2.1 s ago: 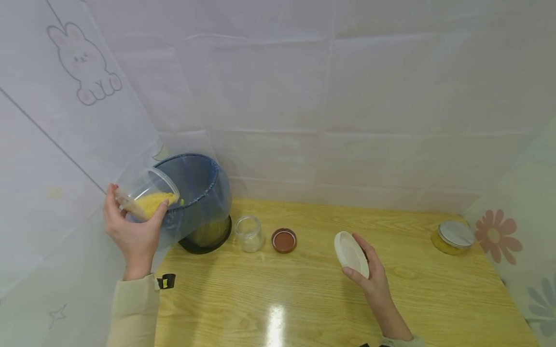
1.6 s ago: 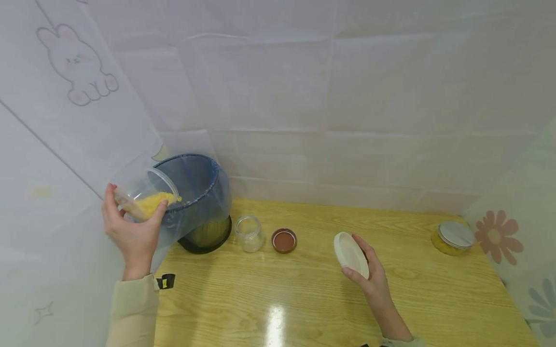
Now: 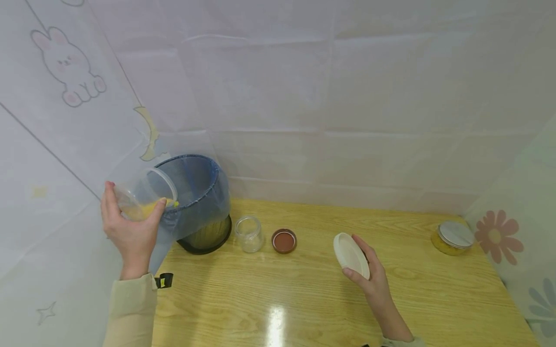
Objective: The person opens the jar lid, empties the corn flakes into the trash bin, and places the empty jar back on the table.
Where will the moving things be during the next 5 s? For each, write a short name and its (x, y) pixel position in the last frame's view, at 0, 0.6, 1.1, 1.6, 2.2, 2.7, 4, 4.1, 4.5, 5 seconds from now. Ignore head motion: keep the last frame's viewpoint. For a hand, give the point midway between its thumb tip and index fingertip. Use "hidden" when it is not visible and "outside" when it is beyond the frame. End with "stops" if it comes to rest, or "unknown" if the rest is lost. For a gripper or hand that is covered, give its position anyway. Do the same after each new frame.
translucent plastic tub: (145, 195) (145, 193) (145, 192) (152, 189) (158, 187) (169, 186) (168, 184) (168, 183) (169, 183) (188, 183)
left hand: (141, 191) (140, 191) (142, 188) (150, 183) (157, 181) (168, 180) (169, 185) (170, 185) (171, 186) (193, 188)

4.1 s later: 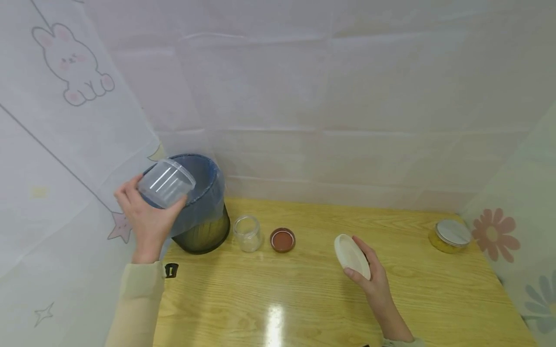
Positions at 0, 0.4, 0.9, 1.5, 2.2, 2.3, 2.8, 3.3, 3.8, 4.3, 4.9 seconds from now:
translucent plastic tub: (166, 184) (167, 184) (186, 185) (238, 198) (282, 230) (285, 233) (297, 247) (307, 249) (312, 240) stops
left hand: (168, 186) (169, 187) (191, 189) (244, 201) (288, 235) (291, 238) (304, 251) (310, 252) (313, 243) (314, 244) (309, 244)

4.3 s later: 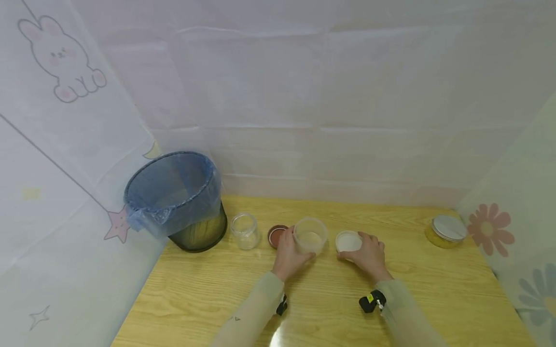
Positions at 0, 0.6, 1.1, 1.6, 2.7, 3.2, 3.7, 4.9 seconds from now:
clear corn flakes jar: (444, 235) (444, 235) (444, 235) (444, 235) (444, 235) (443, 234) (442, 234) (425, 218)
silver metal lid: (449, 227) (449, 227) (449, 227) (449, 227) (449, 227) (450, 225) (449, 225) (429, 209)
left hand: (311, 241) (306, 241) (305, 241) (302, 245) (303, 260) (302, 259) stops
right hand: (356, 245) (356, 245) (368, 238) (395, 238) (464, 230) (463, 226) (461, 229) (437, 211)

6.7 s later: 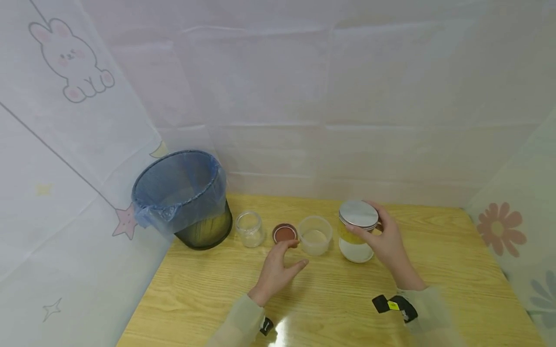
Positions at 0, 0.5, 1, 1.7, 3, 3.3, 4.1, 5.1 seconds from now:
clear corn flakes jar: (355, 227) (329, 245) (312, 260) (304, 263) (305, 261) (305, 263) stops
silver metal lid: (359, 214) (332, 232) (315, 244) (306, 253) (306, 251) (306, 254) stops
left hand: (308, 252) (314, 253) (317, 259) (316, 257) (316, 258) (318, 260) stops
right hand: (363, 215) (337, 233) (320, 246) (306, 251) (302, 252) (302, 255) (322, 253) (312, 261)

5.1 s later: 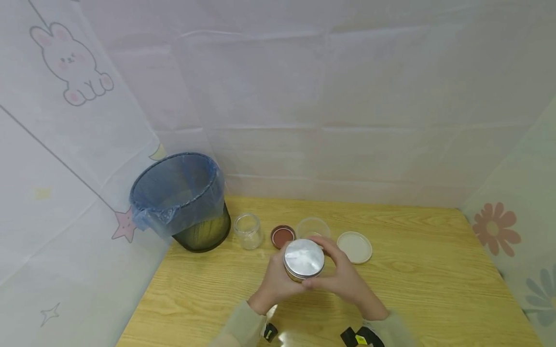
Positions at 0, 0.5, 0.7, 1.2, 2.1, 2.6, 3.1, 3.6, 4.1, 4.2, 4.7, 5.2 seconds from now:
right hand: (311, 261) (306, 261) (312, 258) (324, 256) (309, 263) (305, 262) (320, 258) (311, 261) (307, 261) (309, 259) (316, 259) (309, 262)

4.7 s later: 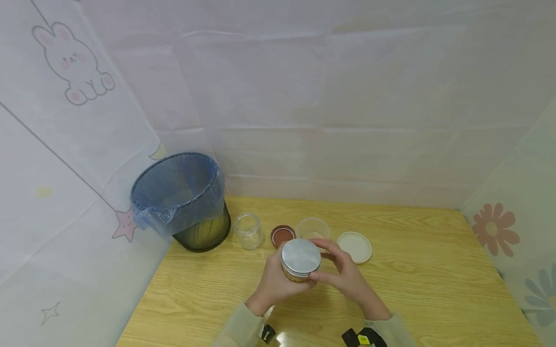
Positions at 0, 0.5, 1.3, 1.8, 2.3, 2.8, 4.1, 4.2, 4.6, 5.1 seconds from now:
clear corn flakes jar: (300, 267) (303, 269) (301, 268) (288, 262) (273, 255) (251, 244) (186, 221) (180, 217) (163, 211) (148, 202)
silver metal lid: (301, 256) (305, 257) (317, 247) (327, 247) (330, 247) (328, 247) (324, 249) stops
left hand: (315, 263) (317, 267) (319, 269) (303, 263) (288, 255) (262, 245) (192, 219) (186, 217) (167, 208) (154, 198)
right hand: (316, 259) (309, 261) (321, 248) (328, 249) (331, 250) (330, 250) stops

